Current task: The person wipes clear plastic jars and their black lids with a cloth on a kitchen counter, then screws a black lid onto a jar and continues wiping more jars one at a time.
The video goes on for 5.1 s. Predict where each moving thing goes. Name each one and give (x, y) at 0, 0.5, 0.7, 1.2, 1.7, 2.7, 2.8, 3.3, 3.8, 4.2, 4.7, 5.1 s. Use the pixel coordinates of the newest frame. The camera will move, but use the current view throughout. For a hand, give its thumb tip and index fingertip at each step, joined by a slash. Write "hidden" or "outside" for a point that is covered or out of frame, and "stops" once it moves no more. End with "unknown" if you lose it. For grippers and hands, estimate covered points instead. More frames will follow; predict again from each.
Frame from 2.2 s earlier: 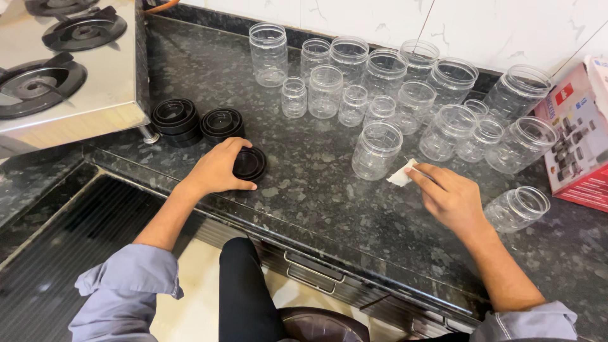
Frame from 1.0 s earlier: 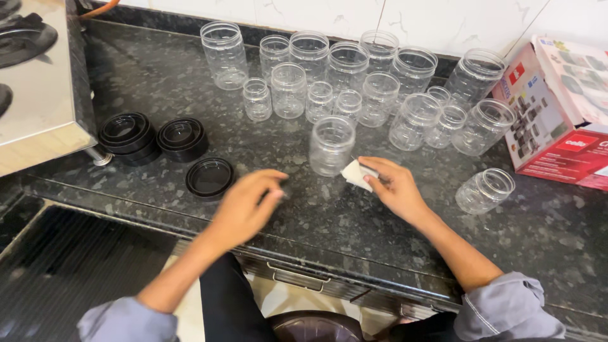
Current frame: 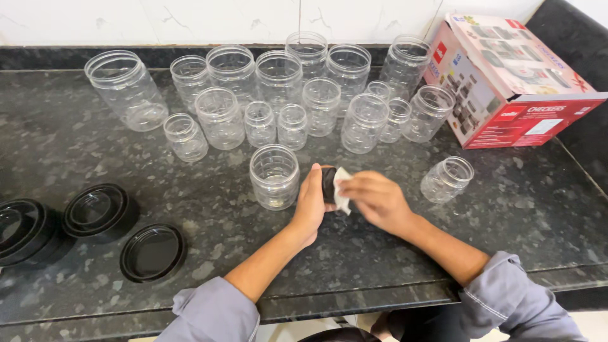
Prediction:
small off-white cloth: (341, 189) (336, 203) (350, 188) (340, 199) (350, 180) (356, 184) (355, 185) (360, 184) (362, 190) (366, 194) (365, 186) (338, 211)
small black lid: (329, 185) (336, 186) (339, 193) (333, 193) (340, 194) (340, 188) (341, 186) (335, 186) (338, 186) (342, 189) (335, 186) (340, 192)
left hand: (315, 167)/(335, 172) (321, 172)/(339, 181) (324, 173)/(342, 187) (323, 171)/(341, 181) (328, 175)/(346, 178) (329, 175)/(343, 174) (337, 178)/(343, 172) (355, 195)/(333, 162) (361, 200)/(330, 160) (359, 201)/(333, 159) (336, 177)/(339, 167) (329, 173)/(343, 174)
right hand: (357, 199)/(342, 193) (354, 202)/(341, 200) (360, 188)/(349, 175) (351, 205)/(336, 192) (361, 188)/(350, 177) (365, 186)/(353, 182) (357, 187)/(351, 173) (362, 187)/(348, 172) (363, 192)/(355, 182) (362, 194)/(355, 183) (363, 186)/(360, 171) (347, 213)/(338, 204)

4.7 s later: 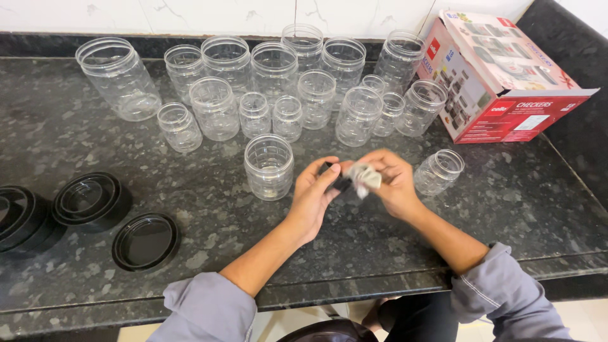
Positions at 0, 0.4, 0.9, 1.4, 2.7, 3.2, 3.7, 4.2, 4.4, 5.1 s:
small off-white cloth: (364, 178) (337, 202) (335, 205) (335, 192) (337, 203) (339, 207) (336, 189) (336, 186) (341, 204) (343, 194)
small black lid: (334, 178) (339, 183) (336, 185) (339, 187) (334, 184) (333, 185) (334, 198) stops
left hand: (336, 168)/(338, 159) (329, 164)/(342, 166) (325, 167)/(334, 179) (327, 169)/(336, 182) (323, 167)/(332, 178) (322, 166)/(328, 175) (325, 167)/(331, 182) (325, 166)/(333, 180) (332, 167)/(327, 168) (333, 172)/(337, 176)
right hand: (362, 178)/(359, 162) (346, 204)/(337, 195) (343, 208)/(336, 201) (345, 211)/(337, 206) (342, 204)/(333, 198) (338, 207)/(329, 199) (346, 193)/(335, 184) (350, 191)/(335, 180) (337, 201)/(328, 197) (343, 192)/(335, 182)

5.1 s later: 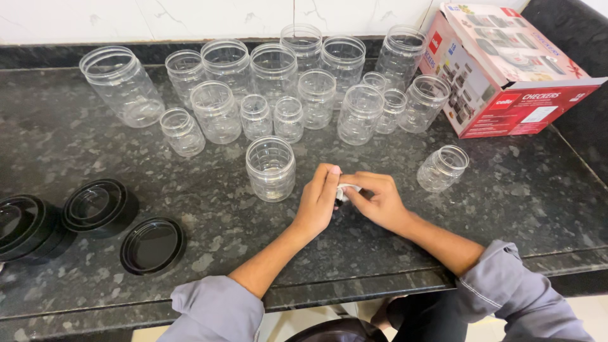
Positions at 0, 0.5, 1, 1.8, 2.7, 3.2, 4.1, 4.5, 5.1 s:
small off-white cloth: (346, 192) (340, 197) (356, 190) (352, 170) (349, 171) (351, 172) (357, 178) stops
small black lid: (338, 199) (341, 193) (333, 177) (340, 179) (337, 181) (342, 184) (346, 188) stops
left hand: (334, 170)/(339, 174) (331, 168)/(339, 176) (351, 179)/(334, 156) (358, 187)/(332, 151) (358, 189)/(326, 145) (362, 197)/(326, 148) (367, 204)/(332, 148) stops
right hand: (346, 189)/(337, 180) (347, 194)/(338, 186) (354, 178)/(348, 183) (359, 183)/(344, 164) (361, 184)/(364, 157) (360, 185)/(351, 170) (354, 192)/(355, 173) (353, 194)/(348, 180) (352, 191)/(350, 174)

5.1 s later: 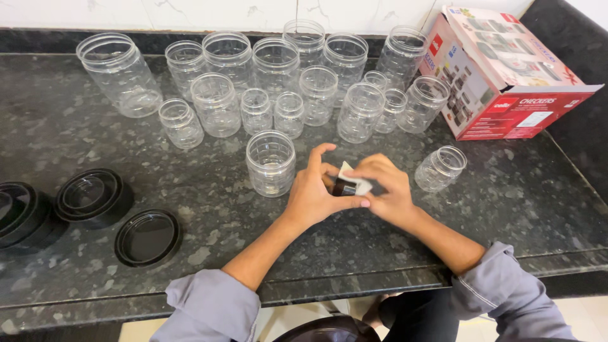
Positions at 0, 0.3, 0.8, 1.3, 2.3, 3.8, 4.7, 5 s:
small off-white cloth: (354, 179) (357, 178) (353, 179) (367, 163) (343, 162) (362, 160) (344, 161) (355, 157)
small black lid: (345, 187) (345, 186) (343, 187) (340, 174) (341, 177) (343, 172) (339, 175) (345, 168)
left hand: (365, 204)/(332, 146) (365, 207)/(336, 148) (364, 202)/(332, 145) (350, 196)/(336, 145) (344, 190)/(336, 146) (348, 178)/(343, 166) (342, 180)/(337, 168) (343, 180)/(339, 167)
right hand: (352, 188)/(351, 171) (354, 186)/(351, 168) (350, 197)/(351, 178) (363, 166)/(360, 151) (357, 179)/(343, 168) (360, 165)/(354, 156) (361, 175)/(345, 167) (364, 164)/(353, 148)

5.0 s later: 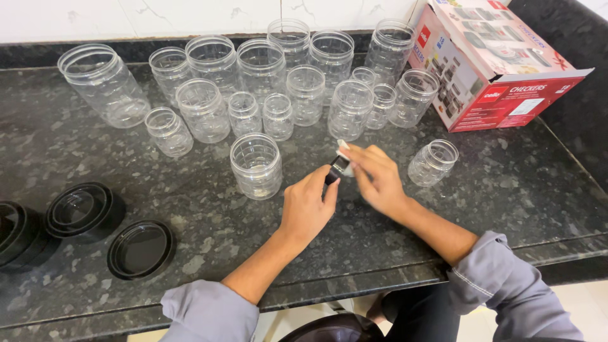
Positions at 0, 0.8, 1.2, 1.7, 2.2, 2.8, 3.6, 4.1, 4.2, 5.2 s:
small off-white cloth: (345, 158) (331, 170) (338, 157) (345, 157) (341, 176) (334, 184) (337, 190) (332, 192) (335, 193) (331, 186)
small black lid: (336, 169) (327, 182) (331, 174) (331, 169) (323, 171) (332, 192) hidden hidden hidden (327, 191)
left hand: (335, 182)/(329, 168) (333, 183)/(328, 169) (334, 181)/(329, 165) (331, 178)/(328, 162) (319, 162)/(325, 153) (326, 167)/(335, 173) (327, 165)/(331, 177) (324, 166)/(324, 174) (326, 164)/(327, 178) (330, 165)/(332, 179)
right hand: (355, 164)/(343, 148) (356, 185)/(330, 169) (349, 171)/(335, 154) (349, 168)/(339, 147) (336, 182)/(335, 170) (344, 185)/(337, 176) (333, 188)/(327, 181) (332, 195)/(323, 190) (337, 194)/(327, 187) (341, 188)/(333, 180)

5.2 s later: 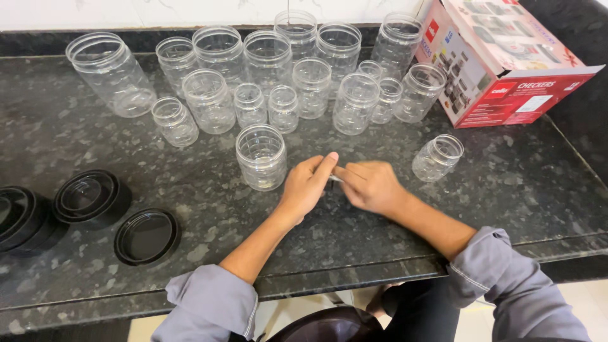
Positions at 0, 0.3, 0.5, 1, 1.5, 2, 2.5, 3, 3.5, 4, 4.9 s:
small off-white cloth: (334, 178) (347, 185) (370, 135) (467, 158) (456, 171) stops
small black lid: (330, 183) (325, 169) (320, 166) (321, 163) (325, 161) (332, 162) (345, 152) (336, 180) (347, 158) (349, 172) (379, 138)
small clear plastic jar: (437, 158) (437, 158) (437, 158) (437, 158) (376, 167) (342, 180) (352, 171) (341, 192) (345, 175) (341, 188) (372, 153)
left hand: (333, 157)/(335, 172) (345, 173)/(330, 154) (341, 167)/(325, 148) (343, 170)/(322, 148) (340, 177)/(326, 138) (345, 177)/(333, 142) (335, 170)/(306, 129) (363, 191)/(325, 141) (354, 179)/(325, 129) (359, 192)/(331, 137) (323, 156)/(311, 138)
right hand: (344, 181)/(336, 172) (346, 172)/(342, 183) (380, 142)/(372, 141) (474, 168)/(471, 141) (372, 186)/(383, 139) (335, 194)/(340, 149) (346, 186)/(356, 143) (336, 207)/(338, 159) (349, 191)/(351, 145) (349, 206)/(343, 157) (364, 163)/(386, 123)

